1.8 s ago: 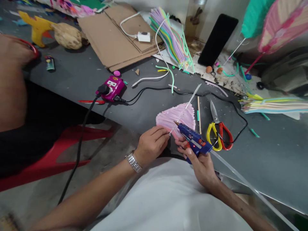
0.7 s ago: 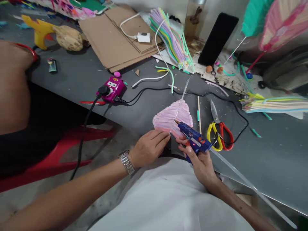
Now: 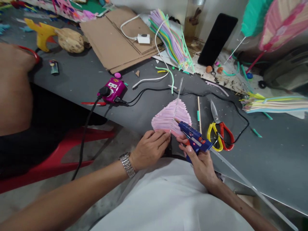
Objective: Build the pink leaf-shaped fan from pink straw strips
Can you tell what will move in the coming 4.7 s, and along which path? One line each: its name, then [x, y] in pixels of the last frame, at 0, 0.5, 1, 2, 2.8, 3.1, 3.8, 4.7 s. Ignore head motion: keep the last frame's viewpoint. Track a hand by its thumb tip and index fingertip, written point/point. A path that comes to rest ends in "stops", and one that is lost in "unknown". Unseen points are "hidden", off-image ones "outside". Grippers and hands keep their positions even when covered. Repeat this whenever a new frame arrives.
pink leaf-shaped fan: [172, 117] [172, 117] [172, 119] [173, 120] [172, 118] [172, 118] [176, 115] [215, 108]
blue hot glue gun: [195, 137] [195, 136] [243, 136] [215, 138] [216, 139] [213, 138] [223, 140] outside
left hand: [167, 144]/[171, 139] [167, 144]/[171, 139] [164, 143]/[171, 139] [165, 144]/[169, 142] [165, 147]/[171, 142] [165, 147]/[171, 142] [167, 128]/[173, 127] [212, 77]/[201, 87]
right hand: [186, 144]/[182, 140] [186, 144]/[182, 141] [228, 144]/[217, 140] [201, 144]/[199, 142] [202, 146]/[200, 143] [199, 146]/[198, 144] [208, 146]/[207, 141] [291, 77]/[285, 75]

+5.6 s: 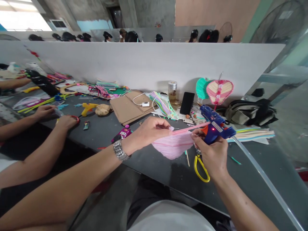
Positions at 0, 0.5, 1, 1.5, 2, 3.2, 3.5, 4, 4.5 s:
pink leaf-shaped fan: [173, 143] [173, 142] [173, 145] [175, 145] [175, 146] [166, 146] [169, 160] stops
blue hot glue gun: [217, 124] [216, 123] [215, 125] [218, 127] [217, 127] [212, 146] [204, 161] [189, 182] [187, 184]
left hand: [174, 131]/[170, 135] [172, 129]/[170, 132] [169, 131]/[168, 136] [169, 133]/[170, 134] [168, 133]/[169, 135] [158, 160]/[162, 163] [163, 175]/[164, 177] [162, 178]/[163, 177] [163, 180]/[167, 179]
right hand: [192, 133]/[195, 134] [191, 133]/[196, 131] [191, 134]/[197, 129] [192, 136]/[198, 130] [192, 136]/[198, 132] [191, 152]/[193, 148] [189, 168]/[191, 166] [185, 190]/[188, 193] [185, 190]/[192, 196]

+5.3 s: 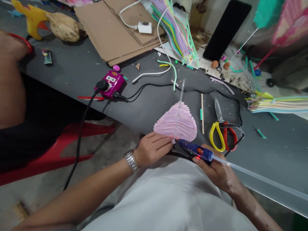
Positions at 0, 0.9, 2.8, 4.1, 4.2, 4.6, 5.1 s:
blue hot glue gun: [196, 150] [197, 149] hidden [247, 138] stops
thin wooden stick: [203, 114] [203, 114] [203, 114] [209, 110] [213, 114] [243, 151] [198, 165]
left hand: [171, 147]/[173, 146] [171, 148]/[173, 147] [169, 145]/[172, 146] [167, 137]/[171, 139] [167, 136]/[170, 137] [170, 135]/[173, 135] [168, 133]/[175, 135]

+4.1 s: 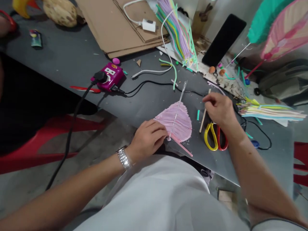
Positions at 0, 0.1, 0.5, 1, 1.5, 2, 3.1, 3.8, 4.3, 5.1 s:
thin wooden stick: [205, 111] [209, 115] [235, 148] [194, 161] [190, 157] [207, 153] [193, 137] [183, 130] [181, 131] [193, 128]
right hand: [208, 104]/[202, 102] [214, 108]/[208, 106] [211, 129]/[210, 127] [180, 151]/[173, 146] [179, 147]/[171, 141] [191, 145]/[177, 137] [174, 134]/[173, 138] [168, 131]/[171, 139] [167, 132]/[171, 139] [174, 131]/[173, 136]

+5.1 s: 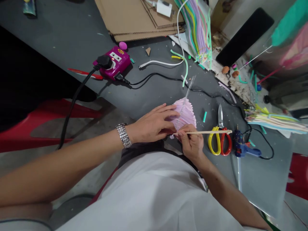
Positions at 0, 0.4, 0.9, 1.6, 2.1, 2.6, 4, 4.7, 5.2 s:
thin wooden stick: [203, 132] [198, 136] [191, 136] [196, 125] [188, 137] [190, 132] [238, 138] [214, 124] [214, 125]
right hand: [179, 131]/[177, 136] [177, 133]/[176, 138] [175, 133]/[175, 139] [177, 129]/[178, 136] [173, 134]/[174, 140] [175, 133]/[176, 139] [212, 126]/[207, 125] [216, 121]/[208, 114] [192, 152]/[190, 159]

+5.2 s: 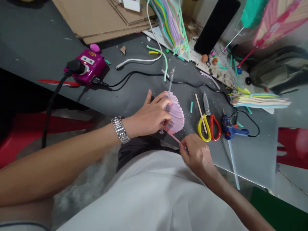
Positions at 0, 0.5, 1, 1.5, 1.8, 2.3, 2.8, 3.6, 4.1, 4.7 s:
blue hot glue gun: [231, 129] [231, 129] [231, 129] [220, 139] [211, 148] [194, 149] [190, 147] [189, 143] stops
left hand: [164, 123]/[164, 126] [167, 125]/[168, 129] [161, 120]/[165, 125] [165, 124]/[167, 128] [165, 124]/[166, 129] [170, 129]/[167, 129] [170, 128]/[167, 128] stops
right hand: [184, 143]/[183, 149] [186, 138]/[183, 136] [243, 144]/[238, 130] unknown

